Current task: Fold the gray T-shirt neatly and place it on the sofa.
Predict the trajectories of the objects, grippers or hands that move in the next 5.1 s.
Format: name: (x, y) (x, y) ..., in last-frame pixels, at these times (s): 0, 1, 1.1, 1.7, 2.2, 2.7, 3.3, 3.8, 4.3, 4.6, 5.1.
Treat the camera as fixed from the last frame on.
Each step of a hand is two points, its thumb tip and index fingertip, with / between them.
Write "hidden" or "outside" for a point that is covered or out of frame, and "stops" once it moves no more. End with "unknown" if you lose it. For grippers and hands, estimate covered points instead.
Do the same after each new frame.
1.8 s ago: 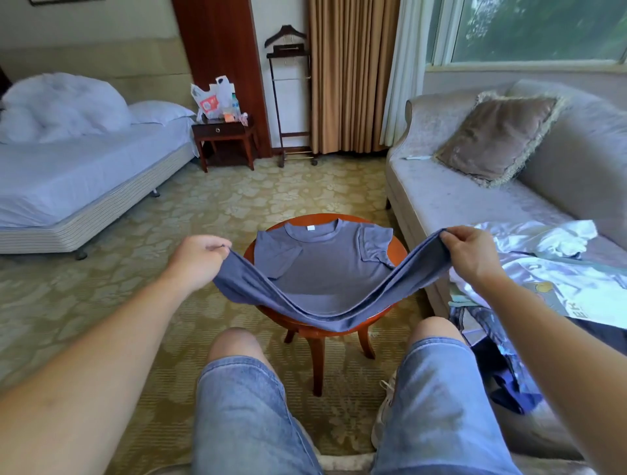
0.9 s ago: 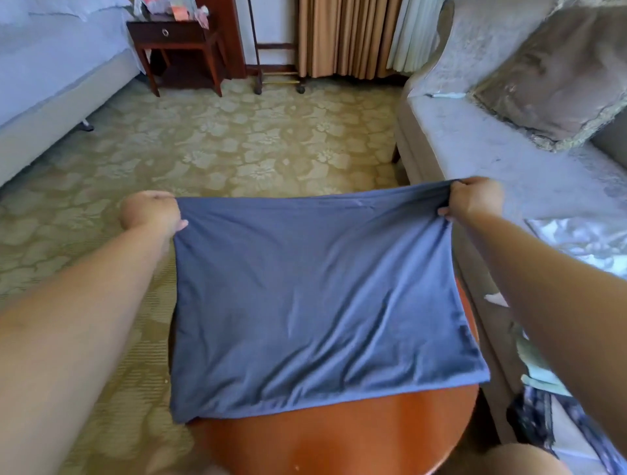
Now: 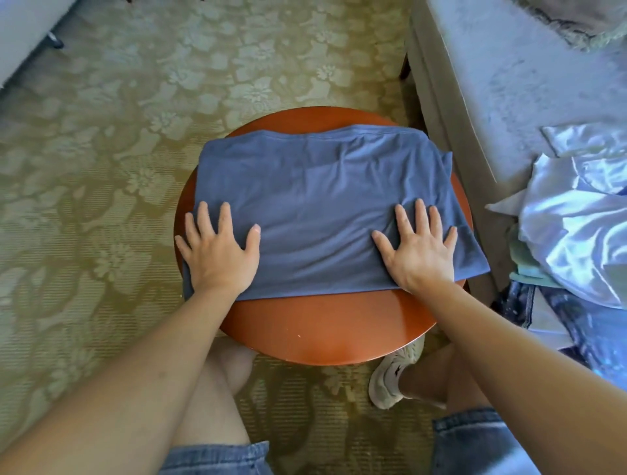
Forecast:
gray T-shirt: (325, 211) (327, 216) (326, 216) (317, 216) (306, 218) (359, 204) (344, 209) (331, 212) (331, 233) (338, 239) (334, 242)
left hand: (253, 226)/(223, 203) (225, 241)/(183, 228) (223, 243)/(183, 224) (196, 249)/(208, 232) (207, 187)/(195, 149) (371, 222)/(357, 205) (334, 264)/(309, 220) (276, 231)/(244, 186) (279, 249)/(242, 214) (278, 223)/(260, 187) (280, 223)/(253, 199)
right hand: (376, 230)/(400, 205) (378, 230)/(401, 204) (378, 229)/(401, 203) (353, 245)/(379, 215) (391, 226)/(409, 196) (427, 214)/(417, 213) (334, 237)/(330, 219) (360, 218)/(387, 192) (371, 278)/(382, 243) (399, 225)/(411, 195) (404, 217)/(432, 191)

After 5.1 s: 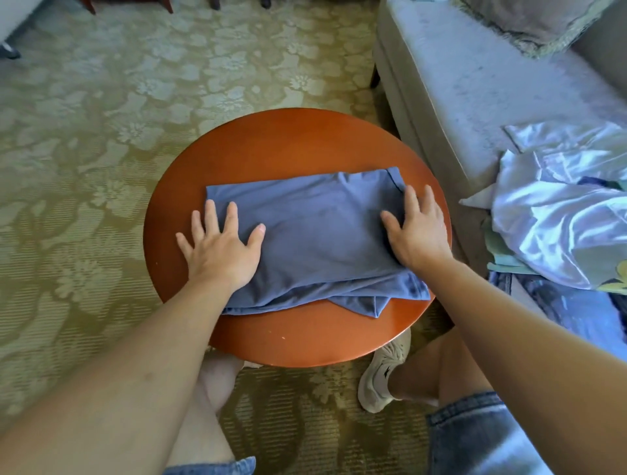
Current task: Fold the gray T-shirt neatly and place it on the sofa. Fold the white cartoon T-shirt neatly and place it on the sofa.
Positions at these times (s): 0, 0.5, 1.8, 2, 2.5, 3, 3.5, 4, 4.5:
gray T-shirt: (315, 240) (313, 255) (311, 246) (311, 246) (334, 273) outside hidden outside outside
left hand: (259, 223)/(228, 200) (245, 247)/(200, 223) (255, 228)/(196, 191) (237, 233)/(187, 190) (251, 241)/(245, 203) (622, 316)/(585, 207) outside outside outside/(623, 329)
right hand: (384, 211)/(408, 185) (383, 224)/(418, 195) (392, 238)/(373, 211) (391, 239)/(380, 207) (435, 246)/(433, 216) outside unknown

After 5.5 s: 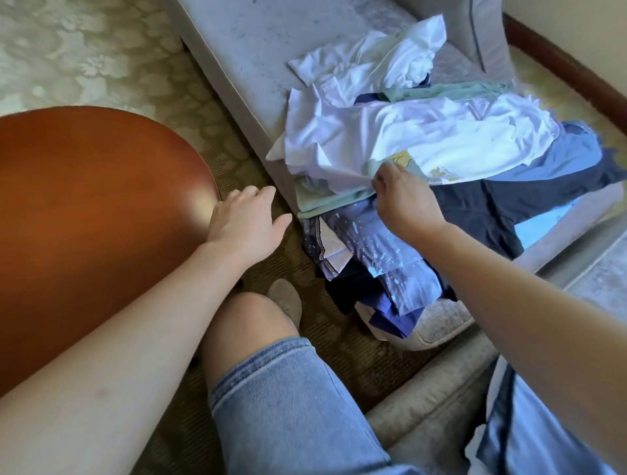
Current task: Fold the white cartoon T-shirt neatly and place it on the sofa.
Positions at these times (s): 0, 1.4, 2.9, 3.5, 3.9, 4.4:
white Tigger cartoon T-shirt: (411, 142) (362, 139) (178, 254) (158, 241) (151, 234) (149, 263)

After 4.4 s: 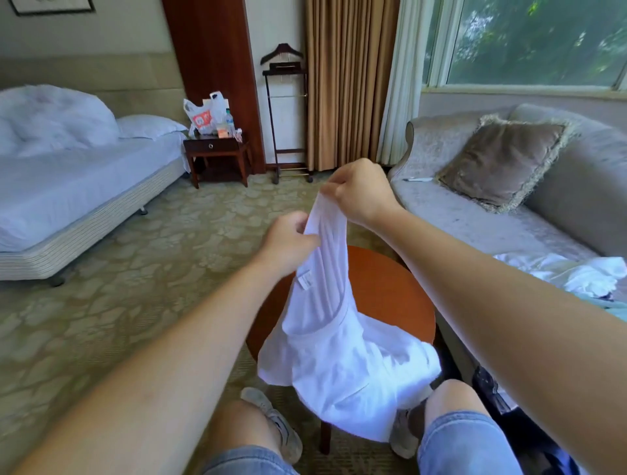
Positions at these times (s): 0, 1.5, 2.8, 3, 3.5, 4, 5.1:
white Tigger cartoon T-shirt: (343, 343) (409, 304) (352, 335) (344, 286) (340, 332) (339, 324) (350, 324)
left hand: (313, 241)/(316, 238) (317, 264)/(328, 269) (276, 225)/(278, 221) (281, 188)/(285, 192) (316, 292)/(303, 280) (308, 271)/(292, 262) (270, 293)/(254, 284)
right hand: (328, 185)/(332, 197) (464, 151)/(460, 162) (435, 213)/(426, 224) (398, 177)/(391, 181) (352, 301)/(359, 286) (335, 275)/(344, 262) (298, 300)/(308, 283)

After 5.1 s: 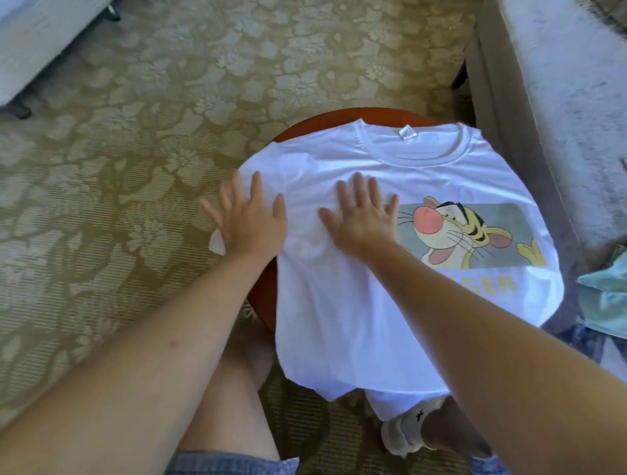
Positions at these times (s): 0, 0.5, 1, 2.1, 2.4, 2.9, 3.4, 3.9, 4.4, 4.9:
white Tigger cartoon T-shirt: (402, 260) (421, 257) (420, 259) (391, 251) (396, 254) (401, 252) (380, 256) (372, 257) (373, 258) (376, 260)
left hand: (277, 193)/(252, 171) (277, 194)/(241, 171) (261, 186)/(207, 172) (186, 178)/(145, 146) (196, 143)/(169, 99) (340, 204)/(314, 173) (299, 222)/(283, 186) (319, 207)/(294, 186) (372, 217)/(345, 184) (373, 217)/(344, 184)
right hand: (323, 208)/(341, 178) (375, 199)/(394, 171) (375, 199)/(395, 171) (314, 191)/(337, 161) (336, 185)/(359, 150) (387, 217)/(405, 193) (338, 226)/(356, 200) (385, 242)/(406, 213) (527, 220)/(545, 207) (573, 227)/(577, 230)

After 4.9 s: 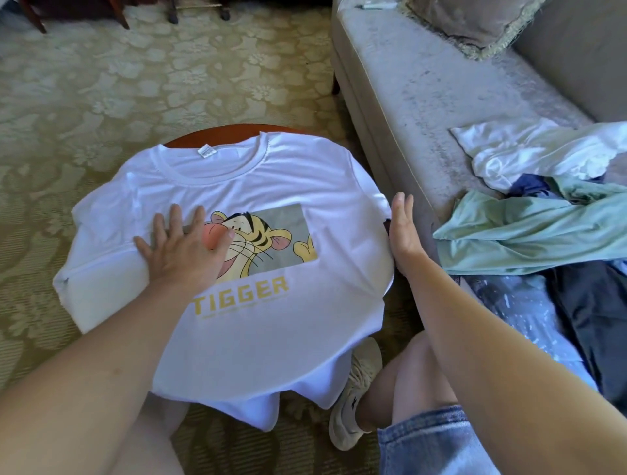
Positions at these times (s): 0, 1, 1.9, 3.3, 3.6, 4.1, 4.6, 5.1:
white Tigger cartoon T-shirt: (245, 269) (237, 271) (242, 268) (239, 269) (245, 267) (240, 270) (239, 292) (246, 263)
left hand: (228, 230)/(198, 205) (228, 229)/(198, 205) (227, 229)/(192, 200) (124, 280)/(58, 258) (124, 298)/(64, 302) (105, 308)/(53, 319) (41, 331)/(52, 291) (62, 184)/(42, 162)
right hand: (397, 195)/(411, 196) (292, 228)/(292, 204) (256, 221)/(279, 194) (360, 220)/(397, 195) (374, 244)/(411, 232) (376, 246)/(358, 263) (414, 264)/(401, 240) (364, 150)/(345, 136)

